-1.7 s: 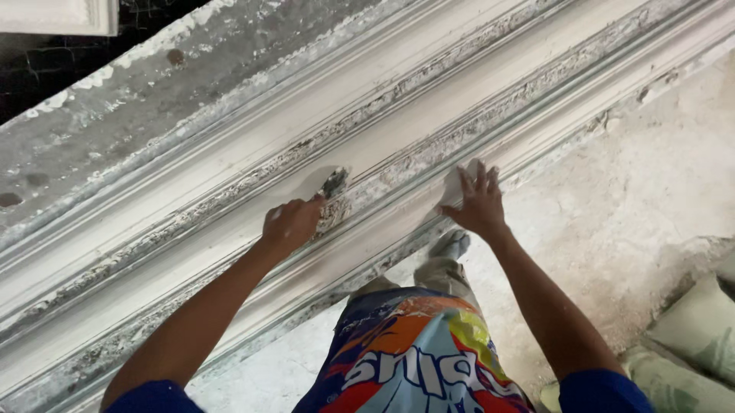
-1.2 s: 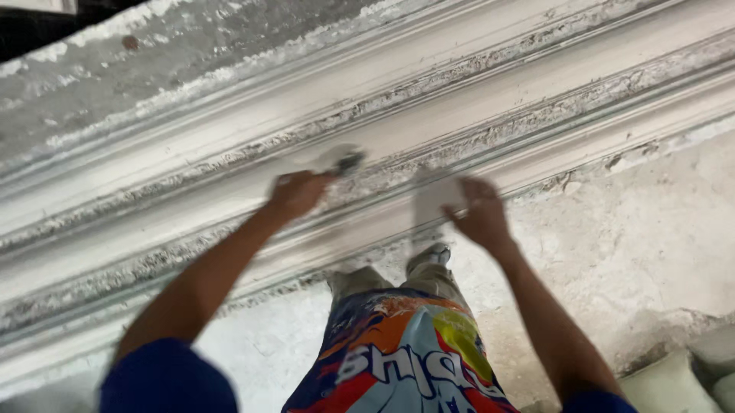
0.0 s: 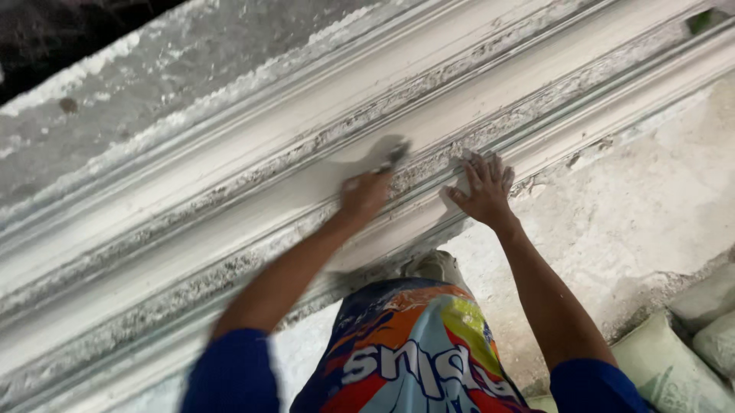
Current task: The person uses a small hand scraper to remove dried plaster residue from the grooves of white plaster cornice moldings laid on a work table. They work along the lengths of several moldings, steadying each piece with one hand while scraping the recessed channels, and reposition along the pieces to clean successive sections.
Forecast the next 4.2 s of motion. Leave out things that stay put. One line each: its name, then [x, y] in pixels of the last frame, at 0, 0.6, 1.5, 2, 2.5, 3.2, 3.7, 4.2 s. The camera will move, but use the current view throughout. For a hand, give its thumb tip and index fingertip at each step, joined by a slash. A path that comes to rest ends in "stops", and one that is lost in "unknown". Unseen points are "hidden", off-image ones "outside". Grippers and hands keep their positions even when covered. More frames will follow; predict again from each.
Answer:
small metal hand scraper: [390, 159] [437, 138] [441, 139] [506, 103] [557, 75] [606, 51] outside [472, 166]
left hand: [371, 195]/[378, 185] [410, 166]/[411, 161] [451, 156]/[453, 155] [497, 130]/[504, 117] [548, 103]/[555, 93] [605, 72]/[606, 58] [670, 16]/[677, 6] [484, 185]/[464, 176]
right hand: [447, 191]/[463, 160] [442, 195]/[455, 165] [562, 109]/[570, 86] [559, 108]/[570, 83] [614, 92]/[629, 62] [629, 76]/[638, 56] [634, 75]/[640, 57] [615, 76]/[615, 55]

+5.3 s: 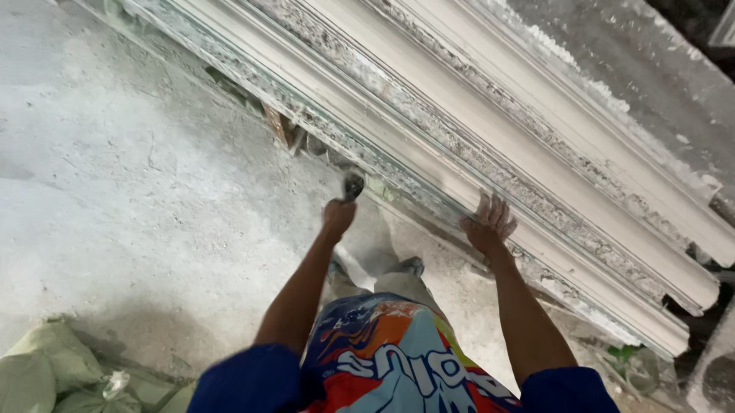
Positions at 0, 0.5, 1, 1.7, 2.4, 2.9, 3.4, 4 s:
small metal hand scraper: [350, 192] [310, 174] [187, 95] outside outside outside outside outside
left hand: [359, 195]/[353, 199] [312, 194]/[309, 182] [196, 118]/[186, 107] outside outside outside outside outside
right hand: [454, 216]/[481, 186] [458, 195]/[479, 175] [259, 98]/[259, 100] [57, 2]/outside outside outside outside outside

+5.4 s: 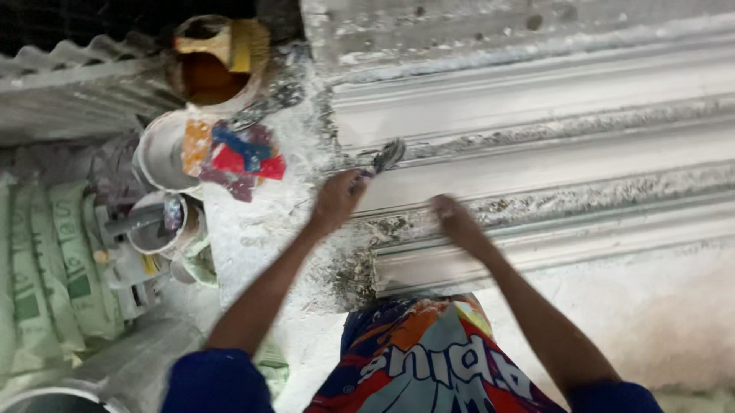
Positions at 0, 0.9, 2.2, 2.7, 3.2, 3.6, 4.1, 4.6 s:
small metal hand scraper: [380, 163] [363, 179] [446, 154] [539, 140] [409, 154] [590, 126] [542, 148] [524, 140]
left hand: [367, 180]/[364, 176] [322, 182]/[352, 169] [429, 162]/[420, 162] [521, 143]/[515, 145] [413, 155]/[399, 154] [583, 132]/[568, 130] [527, 166]/[535, 152] [515, 146]/[508, 143]
right hand: [435, 208]/[429, 203] [528, 212]/[545, 190] [526, 211]/[543, 190] [521, 209]/[540, 191] [505, 214]/[528, 195] [573, 203]/[597, 185] [635, 190]/[658, 176] [650, 189]/[668, 174]

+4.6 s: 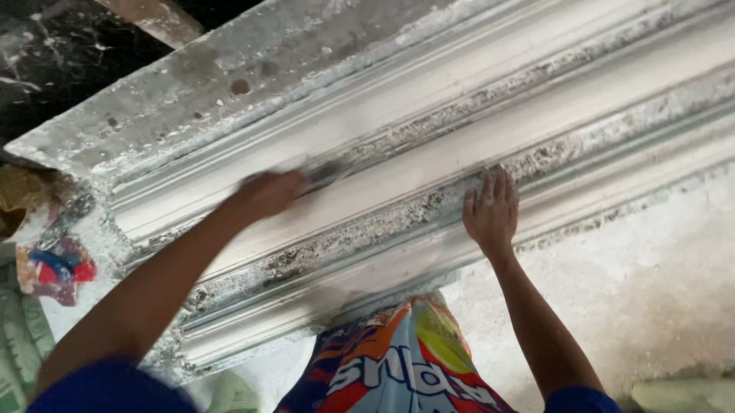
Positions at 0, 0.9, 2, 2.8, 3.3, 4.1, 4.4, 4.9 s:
small metal hand scraper: [318, 179] [337, 171] [419, 147] [420, 129] [574, 60] outside [510, 86] outside
left hand: [303, 190]/[308, 185] [330, 182]/[330, 173] [402, 165]/[417, 146] [425, 127]/[415, 124] [565, 72]/[561, 64] outside [519, 87]/[506, 75] [707, 12]/[696, 3]
right hand: [471, 189]/[487, 168] [478, 194]/[496, 171] [577, 147]/[603, 122] [579, 147]/[605, 121] [592, 140]/[611, 115] [648, 133]/[655, 112] outside outside

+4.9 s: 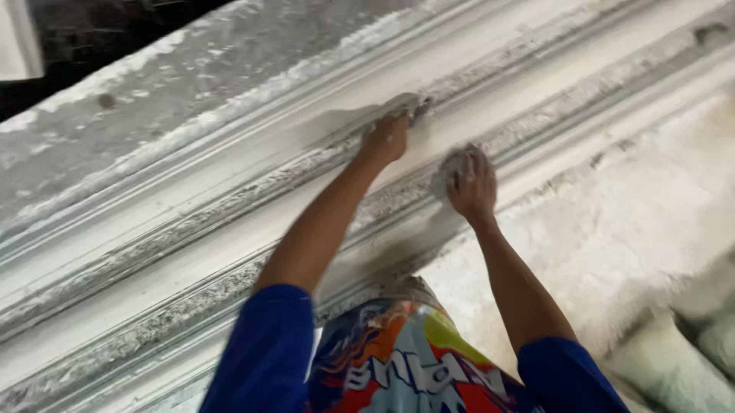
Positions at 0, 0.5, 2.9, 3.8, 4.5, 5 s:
small metal hand scraper: [416, 112] [332, 167] [548, 53] [566, 37] outside [514, 69]
left hand: [402, 128]/[401, 117] [290, 178]/[320, 166] [543, 72]/[545, 67] [552, 54]/[546, 52] outside [510, 85]/[505, 85]
right hand: [453, 174]/[465, 150] [448, 177]/[461, 155] [548, 144]/[556, 117] [562, 132]/[578, 101] [639, 68]/[653, 51] [634, 74]/[650, 58]

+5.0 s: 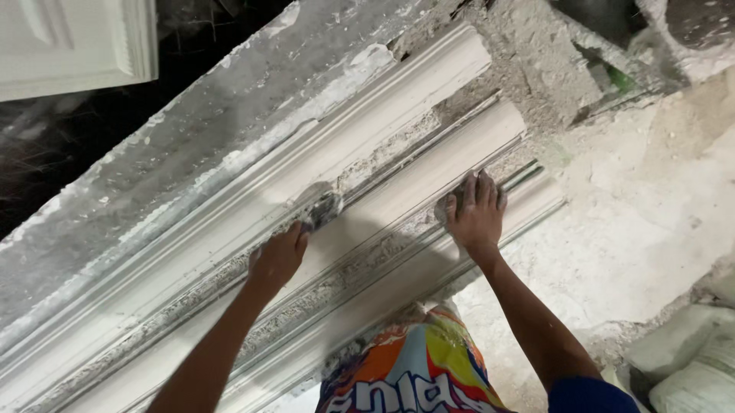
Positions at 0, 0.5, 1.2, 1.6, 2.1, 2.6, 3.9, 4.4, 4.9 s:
small metal hand scraper: [317, 216] [486, 91] [519, 92] [395, 155] [227, 400] outside outside outside outside
left hand: [310, 238]/[310, 232] [481, 92]/[476, 90] [484, 97]/[488, 85] [385, 166]/[383, 164] [243, 411]/[236, 399] outside outside outside outside
right hand: [452, 197]/[473, 174] [456, 198]/[475, 171] [451, 208]/[476, 172] [455, 188]/[475, 160] [289, 277]/[288, 272] outside outside outside outside

